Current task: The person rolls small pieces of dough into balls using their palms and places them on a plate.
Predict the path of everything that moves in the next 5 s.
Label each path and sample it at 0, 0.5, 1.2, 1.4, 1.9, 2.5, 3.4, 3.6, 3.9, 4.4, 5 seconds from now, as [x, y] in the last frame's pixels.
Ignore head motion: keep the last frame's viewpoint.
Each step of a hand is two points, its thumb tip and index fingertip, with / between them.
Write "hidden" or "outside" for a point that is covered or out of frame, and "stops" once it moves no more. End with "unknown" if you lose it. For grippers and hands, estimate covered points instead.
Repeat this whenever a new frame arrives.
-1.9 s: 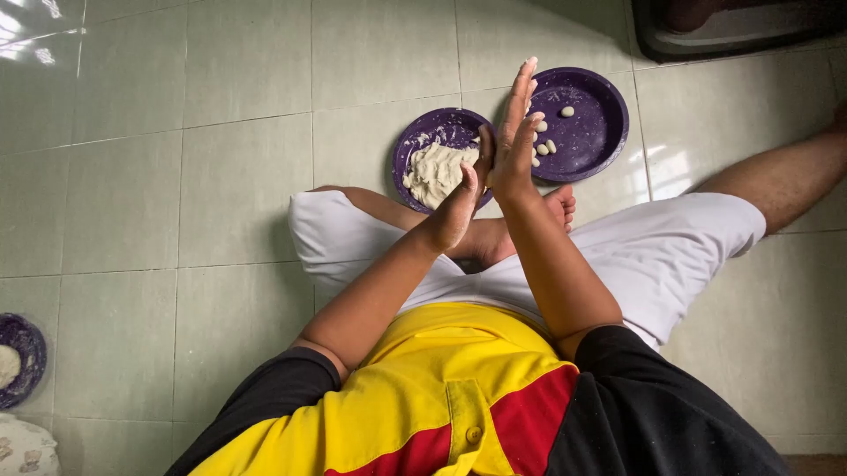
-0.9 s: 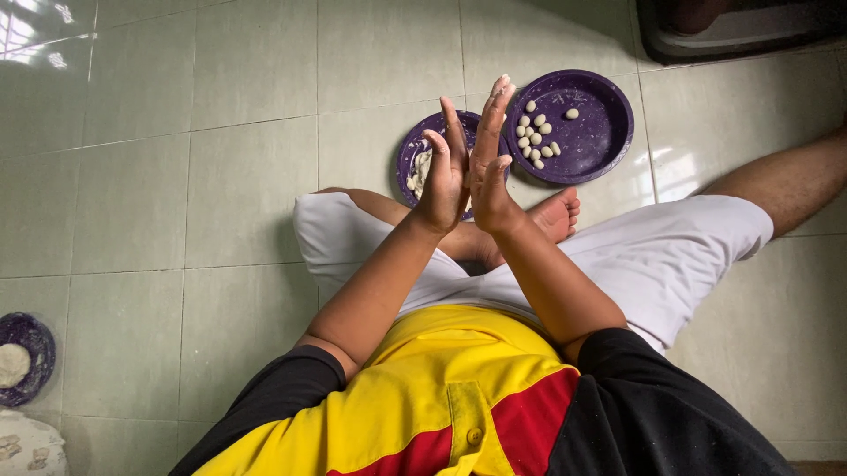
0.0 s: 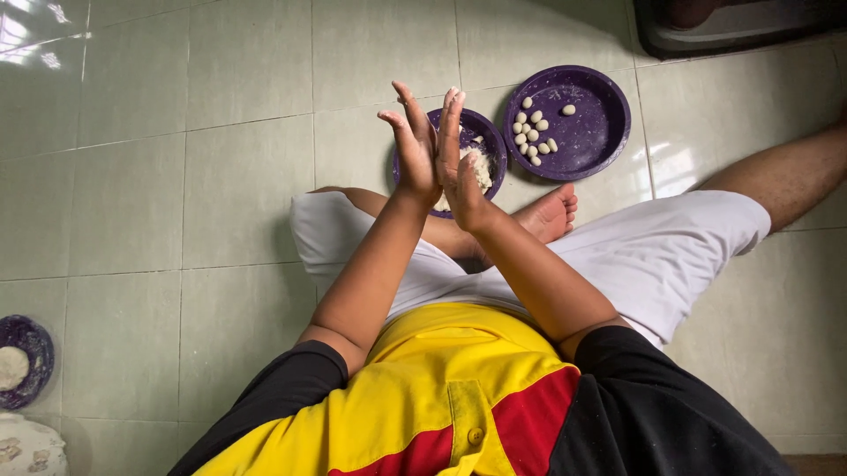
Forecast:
small piece of white dough: hidden hidden [469, 185] [458, 173] [435, 160] [441, 165] hidden hidden hidden hidden hidden
left hand: [376, 121]/[407, 79] [390, 135]/[426, 91] [424, 143]/[449, 109] [404, 128]/[452, 103] [374, 110]/[439, 79] [383, 115]/[445, 88] [423, 148]/[462, 132] [437, 159]/[465, 141] [407, 143]/[440, 119] [408, 115]/[433, 83] [418, 117]/[441, 79]
right hand: [470, 157]/[451, 98] [477, 141]/[466, 93] [507, 128]/[495, 77] [520, 126]/[494, 75] [542, 130]/[504, 69] [479, 139]/[460, 87] [458, 148]/[466, 83] [465, 141]/[468, 82] [454, 165]/[461, 94] [463, 186]/[468, 109] [474, 188]/[488, 106]

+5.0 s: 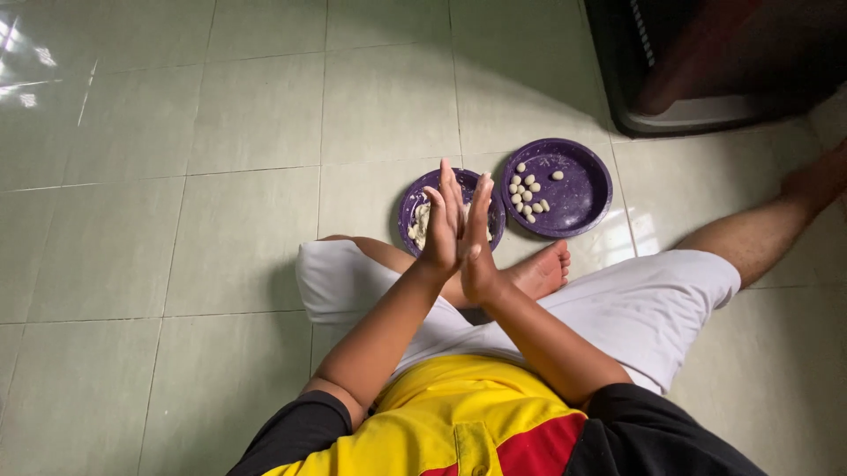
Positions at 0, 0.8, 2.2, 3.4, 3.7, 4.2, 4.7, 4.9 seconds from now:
left hand: [422, 186]/[440, 153] [448, 213]/[464, 178] [454, 218]/[459, 181] [389, 187]/[404, 150] [435, 218]/[446, 183] [399, 201]/[424, 164] [402, 210]/[425, 171] [410, 214]/[431, 176]
right hand: [475, 253]/[485, 182] [481, 247]/[498, 183] [499, 253]/[498, 187] [456, 254]/[458, 180] [485, 245]/[490, 167] [456, 267]/[458, 187] [470, 245]/[484, 175] [470, 242]/[484, 174]

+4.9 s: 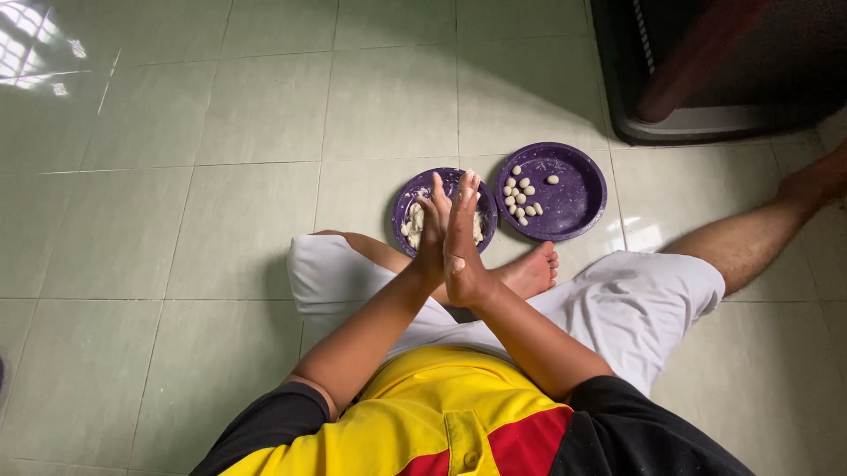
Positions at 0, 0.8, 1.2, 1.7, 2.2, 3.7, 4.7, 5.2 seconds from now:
left hand: [406, 205]/[429, 170] [439, 203]/[447, 173] [448, 216]/[458, 185] [446, 212]/[456, 186] [437, 201]/[455, 178] [433, 191]/[456, 166] [430, 190]/[448, 165] [433, 193]/[445, 167]
right hand: [463, 235]/[480, 169] [499, 226]/[497, 173] [490, 217]/[507, 168] [481, 211]/[501, 168] [480, 208]/[495, 167] [503, 194]/[507, 161] [499, 194]/[503, 159] [497, 198]/[500, 160]

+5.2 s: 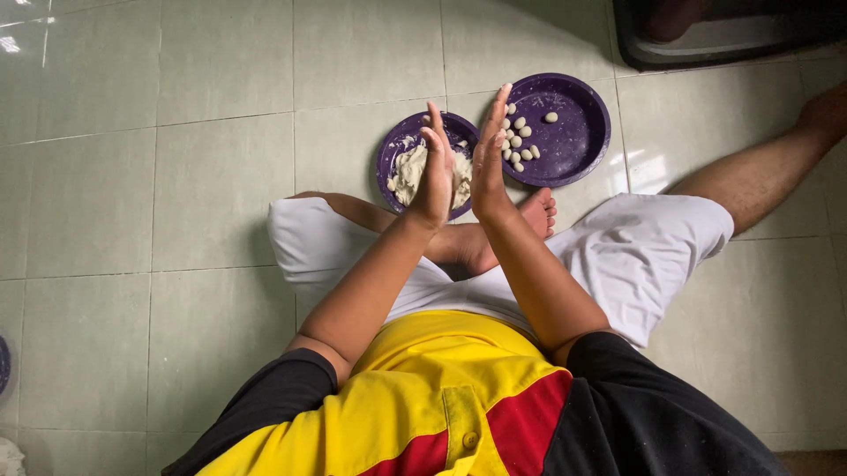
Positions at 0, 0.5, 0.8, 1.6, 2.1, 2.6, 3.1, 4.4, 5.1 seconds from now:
left hand: [423, 136]/[438, 104] [442, 142]/[446, 111] [427, 134]/[439, 101] [417, 137]/[441, 110] [425, 141]/[447, 117] [435, 150]/[461, 131] [430, 136]/[453, 117] [428, 145]/[467, 127] [407, 125]/[445, 114]
right hand: [498, 138]/[501, 91] [495, 138]/[501, 94] [476, 156]/[490, 102] [482, 158]/[498, 98] [486, 144]/[502, 91] [492, 143]/[506, 88] [487, 149]/[494, 93] [480, 165]/[486, 101] [469, 168]/[487, 99]

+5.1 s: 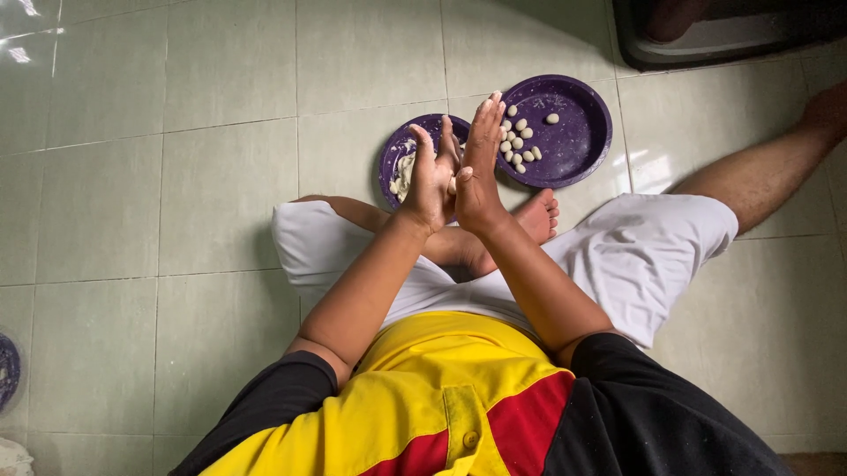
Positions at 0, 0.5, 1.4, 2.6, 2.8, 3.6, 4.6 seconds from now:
left hand: [406, 129]/[444, 116] [416, 132]/[454, 121] [410, 125]/[438, 101] [443, 174]/[452, 142] [433, 167]/[445, 138] [423, 168]/[429, 134] [417, 138]/[438, 94]
right hand: [468, 170]/[485, 101] [483, 150]/[503, 89] [475, 169]/[483, 100] [494, 178]/[508, 112] [478, 190]/[493, 115] [482, 148]/[490, 85] [494, 153]/[510, 90]

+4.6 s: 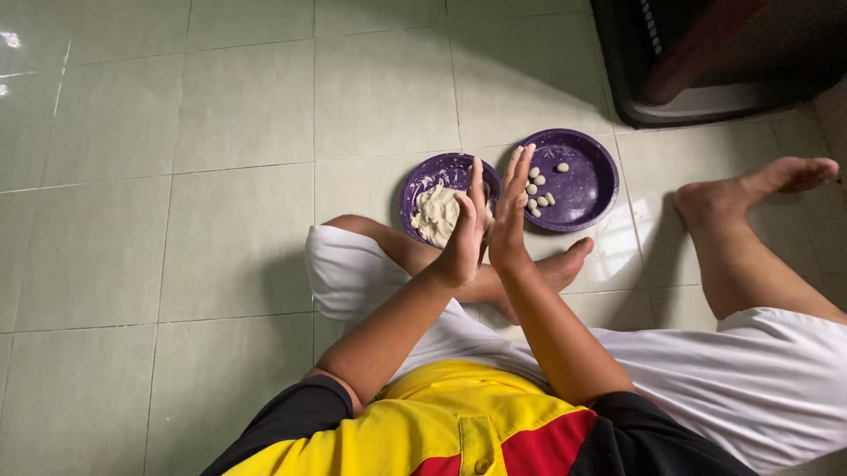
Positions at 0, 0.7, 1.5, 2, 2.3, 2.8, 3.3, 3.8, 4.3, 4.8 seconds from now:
left hand: [454, 192]/[466, 154] [417, 182]/[414, 143] [440, 188]/[443, 127] [456, 182]/[436, 133] [444, 208]/[432, 160] [505, 166]/[521, 137] [454, 215]/[482, 199] [468, 235]/[485, 210] [480, 217]/[490, 188] [479, 221]/[486, 187]
right hand: [519, 205]/[526, 150] [532, 189]/[529, 120] [488, 157]/[492, 99] [513, 134]/[498, 78] [508, 162]/[503, 101] [542, 217]/[570, 156] [488, 240]/[491, 171] [530, 229]/[535, 178] [528, 213]/[542, 170] [521, 209]/[537, 168]

